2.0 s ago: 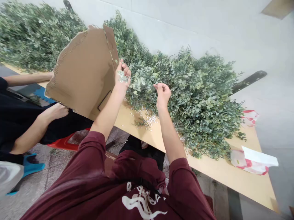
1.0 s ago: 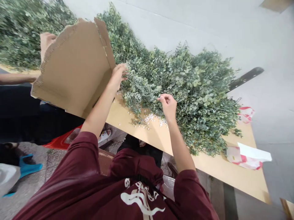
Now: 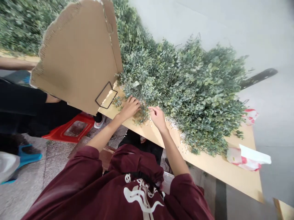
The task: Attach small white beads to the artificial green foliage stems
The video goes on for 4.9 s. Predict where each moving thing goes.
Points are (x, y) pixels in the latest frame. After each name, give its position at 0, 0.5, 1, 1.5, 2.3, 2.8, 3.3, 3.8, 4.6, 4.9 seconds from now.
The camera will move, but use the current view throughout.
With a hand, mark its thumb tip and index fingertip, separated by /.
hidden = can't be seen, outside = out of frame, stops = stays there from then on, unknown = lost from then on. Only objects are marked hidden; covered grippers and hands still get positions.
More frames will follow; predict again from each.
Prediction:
small green foliage sprig: (141, 117) (139, 117) (140, 122) (156, 120) (156, 128) (160, 138) (160, 141) (164, 125) (164, 130) (164, 130)
left hand: (141, 108)/(141, 108) (141, 105)/(143, 105) (139, 100)/(137, 103) (138, 100)/(138, 101) (152, 125)/(153, 125) (152, 130)/(155, 121) (161, 130)/(162, 131) (159, 120)/(162, 116) (166, 126)/(165, 130) (167, 124)/(165, 127)
right hand: (151, 110)/(147, 108) (143, 108)/(143, 111) (146, 115)/(148, 122) (158, 114)/(159, 121) (161, 123)/(160, 130) (162, 132)/(162, 138) (157, 138)/(158, 142) (172, 130)/(170, 127) (172, 129)/(171, 127) (171, 126)/(171, 125)

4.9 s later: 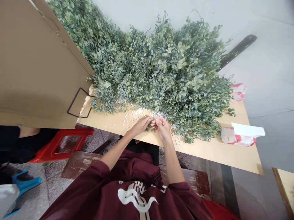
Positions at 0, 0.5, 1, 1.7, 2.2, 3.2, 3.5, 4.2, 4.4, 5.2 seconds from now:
small green foliage sprig: (151, 126) (150, 120) (151, 121) (150, 121) (150, 121) (151, 122) (151, 122) (151, 121) (151, 121) (147, 119)
left hand: (151, 120)/(151, 124) (153, 111)/(152, 116) (152, 113)/(151, 119) (153, 112)/(151, 118) (153, 112)/(151, 118) (153, 113)/(152, 118) (153, 113)/(151, 118) (153, 112)/(151, 117) (153, 112)/(151, 118) (148, 119)/(146, 118)
right hand: (156, 121)/(157, 120) (156, 113)/(156, 111) (155, 115)/(155, 114) (154, 114)/(154, 114) (154, 113)/(153, 114) (154, 113)/(154, 114) (154, 114)/(153, 115) (154, 113)/(154, 114) (154, 113)/(154, 114) (154, 120)/(154, 118)

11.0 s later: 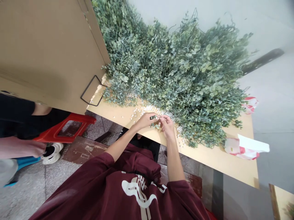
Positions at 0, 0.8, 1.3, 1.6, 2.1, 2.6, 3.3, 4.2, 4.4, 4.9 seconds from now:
left hand: (159, 118)/(160, 118) (159, 120)/(159, 119) (159, 118)/(155, 121) (158, 118)/(155, 121) (157, 117)/(156, 119) (156, 113)/(155, 114) (154, 112)/(154, 112) (159, 119)/(156, 117) (159, 120)/(159, 117) (158, 119)/(159, 118)
right hand: (161, 117)/(161, 117) (163, 119)/(162, 120) (161, 119)/(161, 119) (161, 119)/(160, 120) (160, 127)/(160, 128) (154, 136)/(155, 137) (157, 137)/(156, 130) (162, 121)/(163, 120) (164, 121)/(163, 120) (164, 119)/(163, 120)

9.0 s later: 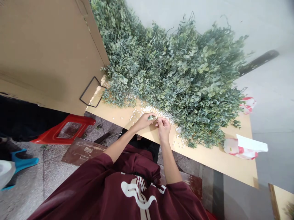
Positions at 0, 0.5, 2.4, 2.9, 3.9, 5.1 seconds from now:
small green foliage sprig: (152, 118) (151, 118) (193, 144) (189, 137) (170, 139) (165, 174)
left hand: (156, 119)/(157, 117) (156, 118)/(157, 117) (157, 118)/(160, 116) (160, 126)/(163, 120) (164, 135)/(165, 131) (159, 127)/(160, 127)
right hand: (159, 119)/(158, 120) (159, 119)/(158, 118) (216, 131)/(216, 128) (196, 134)/(194, 130) (176, 135)/(175, 132) (182, 147)/(179, 145)

